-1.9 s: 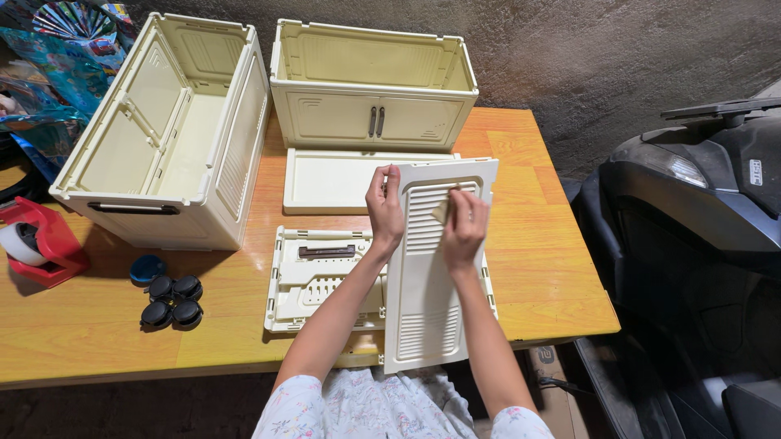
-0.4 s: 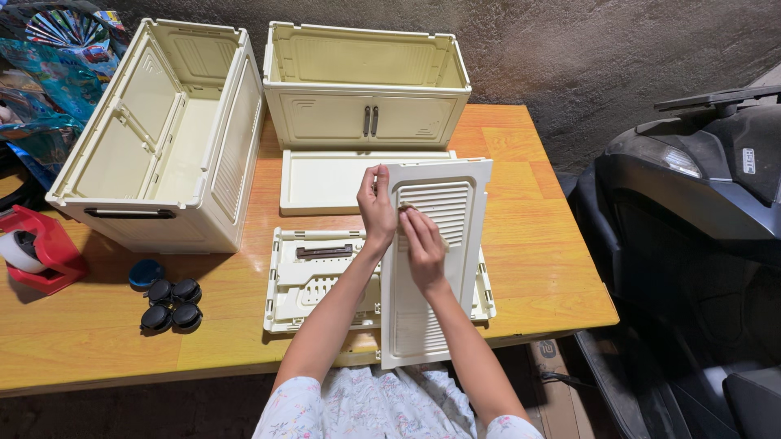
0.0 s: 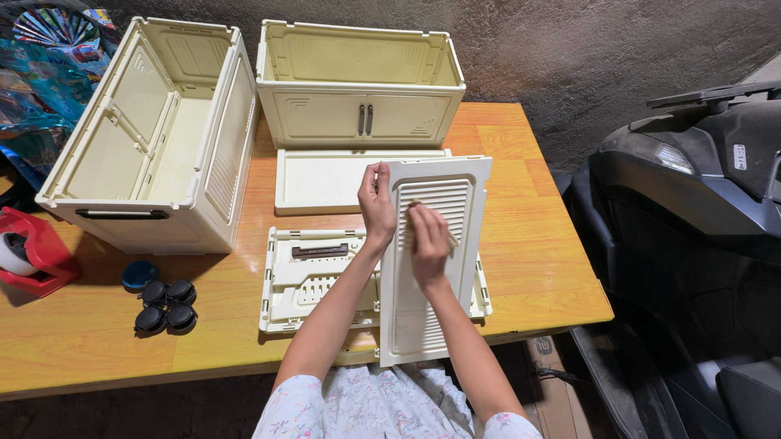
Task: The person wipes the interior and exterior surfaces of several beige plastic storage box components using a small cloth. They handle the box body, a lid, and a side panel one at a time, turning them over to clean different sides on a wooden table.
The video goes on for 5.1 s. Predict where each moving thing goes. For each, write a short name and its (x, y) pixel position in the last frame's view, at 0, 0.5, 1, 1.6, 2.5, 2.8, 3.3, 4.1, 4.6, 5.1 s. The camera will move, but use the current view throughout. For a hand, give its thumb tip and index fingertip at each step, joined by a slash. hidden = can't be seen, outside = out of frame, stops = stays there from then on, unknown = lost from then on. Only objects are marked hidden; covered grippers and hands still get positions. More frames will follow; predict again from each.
small tan cloth: (433, 222) (444, 214) (427, 236) (433, 227) (447, 222) (424, 238) (426, 238) (424, 242) (453, 228) (461, 197)
left hand: (381, 165)/(388, 180) (374, 165)/(385, 178) (373, 164)/(382, 175) stops
right hand: (414, 219)/(413, 207) (446, 221)/(447, 209) (401, 243)/(393, 226) (407, 236)/(395, 214) (426, 230)/(428, 215) (401, 252)/(386, 232) (402, 251)/(385, 231) (397, 253)/(384, 236) (435, 243)/(438, 224) (436, 209)/(453, 186)

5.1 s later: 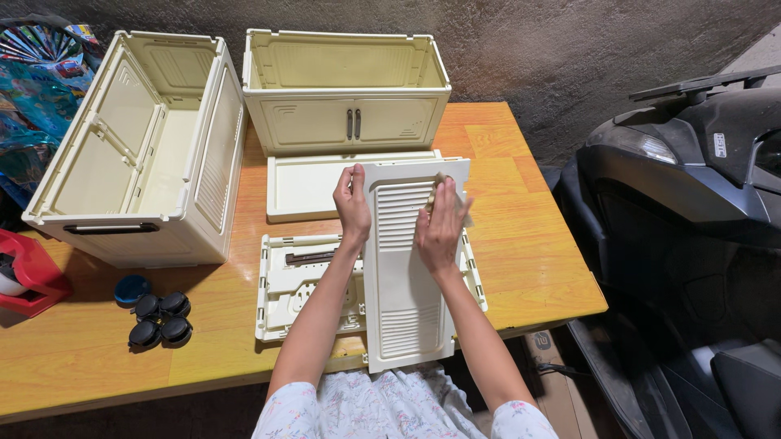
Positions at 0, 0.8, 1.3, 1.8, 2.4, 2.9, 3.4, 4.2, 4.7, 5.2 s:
beige ribbed plastic panel: (411, 266) (403, 263) (407, 261) (408, 264) (410, 259) (407, 253) stops
small tan cloth: (449, 195) (427, 250) (440, 193) (399, 229) (389, 222) (405, 213) (441, 203) (443, 239) (441, 200) (437, 203)
left hand: (355, 165)/(368, 181) (340, 164)/(355, 174) (347, 159)/(361, 169) (349, 163)/(362, 178) (346, 163)/(359, 172) (344, 159)/(357, 168) (340, 156)/(354, 165) (331, 155)/(345, 167) (336, 146)/(352, 159) (339, 148)/(353, 158)
right hand: (425, 207)/(441, 184) (427, 263)/(427, 252) (455, 196)/(451, 188) (384, 239)/(378, 226) (373, 244)/(370, 233) (387, 238)/(382, 219) (431, 226)/(430, 213) (438, 258)/(437, 246) (440, 224)/(440, 203) (431, 208)/(437, 206)

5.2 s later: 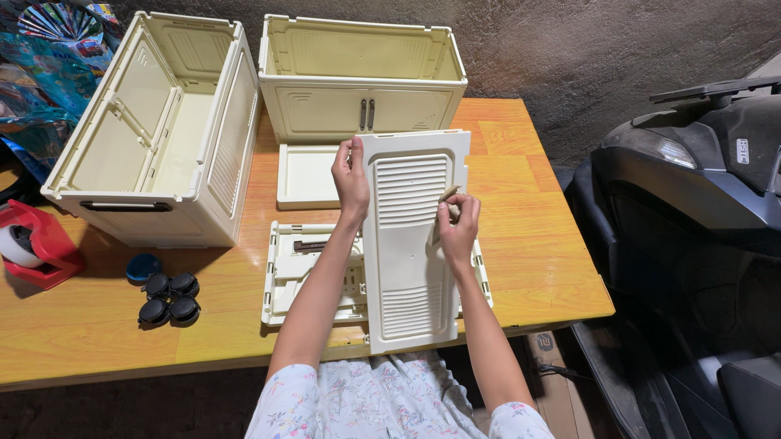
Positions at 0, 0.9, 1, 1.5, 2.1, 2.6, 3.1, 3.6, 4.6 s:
beige ribbed plastic panel: (412, 245) (422, 220) (422, 217) (429, 215) (423, 195) (421, 194) (419, 191) (418, 202) (421, 202)
small tan cloth: (450, 199) (455, 181) (446, 179) (410, 163) (394, 200) (409, 164) (378, 203) (407, 183) (417, 190)
left hand: (355, 139)/(368, 149) (380, 190)/(389, 207) (379, 191)/(390, 204) (379, 188)/(392, 184) (368, 167)/(383, 181) (368, 168)/(388, 167) (361, 167)/(374, 162) (362, 169)/(382, 169) (365, 168)/(382, 175)
right hand: (444, 203)/(451, 202) (439, 202)/(449, 184) (427, 203)/(438, 184) (399, 188)/(403, 166) (393, 231)/(386, 209) (416, 199)/(408, 177) (387, 229)/(372, 213) (416, 210)/(409, 196) (428, 215)/(414, 194)

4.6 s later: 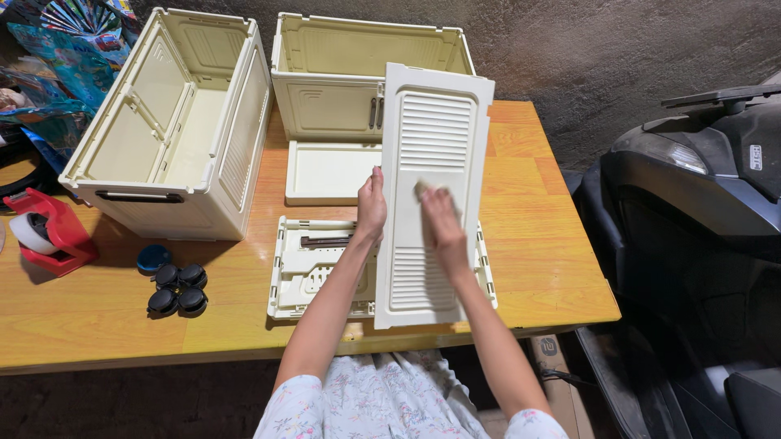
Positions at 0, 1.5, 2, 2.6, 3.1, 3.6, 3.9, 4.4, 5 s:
beige ribbed plastic panel: (428, 204) (417, 195) (424, 205) (416, 198) (439, 160) (433, 160) (444, 159) (433, 151) (431, 148)
small tan cloth: (425, 191) (445, 202) (478, 173) (471, 223) (474, 187) (410, 250) (461, 190) (402, 235) (403, 235)
left hand: (374, 168)/(390, 176) (364, 171)/(374, 170) (364, 172)/(373, 170) (363, 164)/(370, 164) (388, 193)/(384, 184) (387, 194)/(396, 190) (395, 194)/(405, 191) (387, 194)/(393, 190) (387, 187)/(394, 189)
right hand: (435, 217)/(422, 194) (448, 233)/(449, 208) (477, 190)/(483, 173) (465, 223)/(463, 217) (472, 204)/(479, 182) (414, 246)/(410, 232) (458, 215)/(461, 193) (414, 262)/(401, 237) (411, 254)/(398, 232)

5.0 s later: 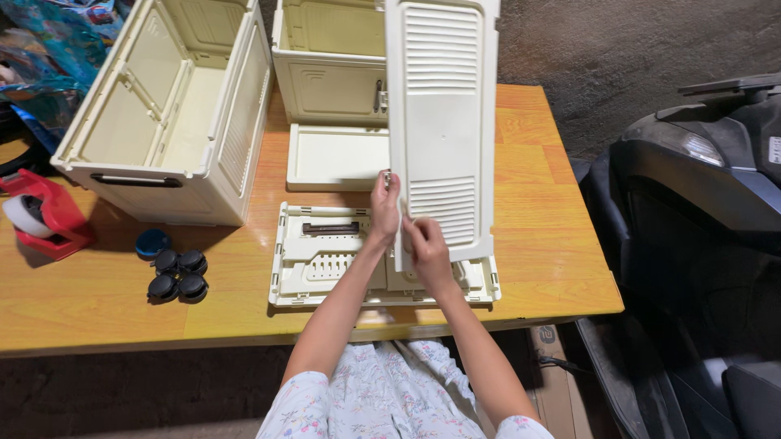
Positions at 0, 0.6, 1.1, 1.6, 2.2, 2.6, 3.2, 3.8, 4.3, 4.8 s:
beige ribbed plastic panel: (441, 134) (444, 134) (440, 136) (441, 137) (441, 137) (440, 137) (424, 129) (427, 132) stops
small tan cloth: (409, 224) (461, 190) (438, 203) (422, 199) (441, 186) (428, 190) (423, 219) (419, 222) (452, 211) (447, 212)
right hand: (416, 244)/(403, 221) (444, 212)/(451, 190) (434, 221)/(437, 205) (418, 224)/(418, 203) (435, 216)/(435, 191) (434, 216)/(431, 192) (422, 237)/(418, 218) (423, 254)/(418, 228) (451, 246)/(450, 217) (460, 221)/(460, 205)

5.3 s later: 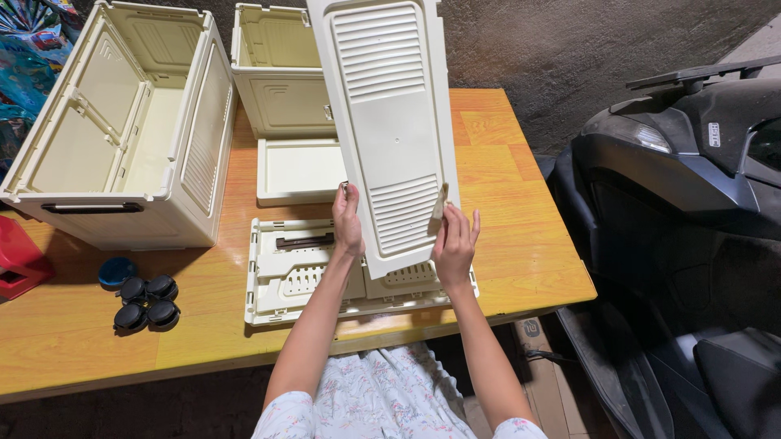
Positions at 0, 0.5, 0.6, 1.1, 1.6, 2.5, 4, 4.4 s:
beige ribbed plastic panel: (394, 139) (382, 125) (386, 127) (392, 122) (390, 126) (386, 122) (372, 113) (382, 111)
small tan cloth: (439, 204) (412, 233) (385, 247) (426, 213) (442, 205) (378, 239) (384, 237) (378, 218)
left hand: (350, 184)/(363, 190) (342, 176)/(354, 181) (341, 173)/(352, 181) (352, 173)/(364, 176) (351, 177)/(365, 174) (345, 175)/(356, 182) (335, 168)/(349, 169) (344, 166)/(356, 160)
right hand: (444, 222)/(445, 208) (403, 246)/(404, 238) (392, 262)/(393, 255) (418, 226)/(417, 216) (439, 235)/(439, 211) (404, 257)/(388, 237) (394, 241)/(384, 234) (395, 237)/(377, 216)

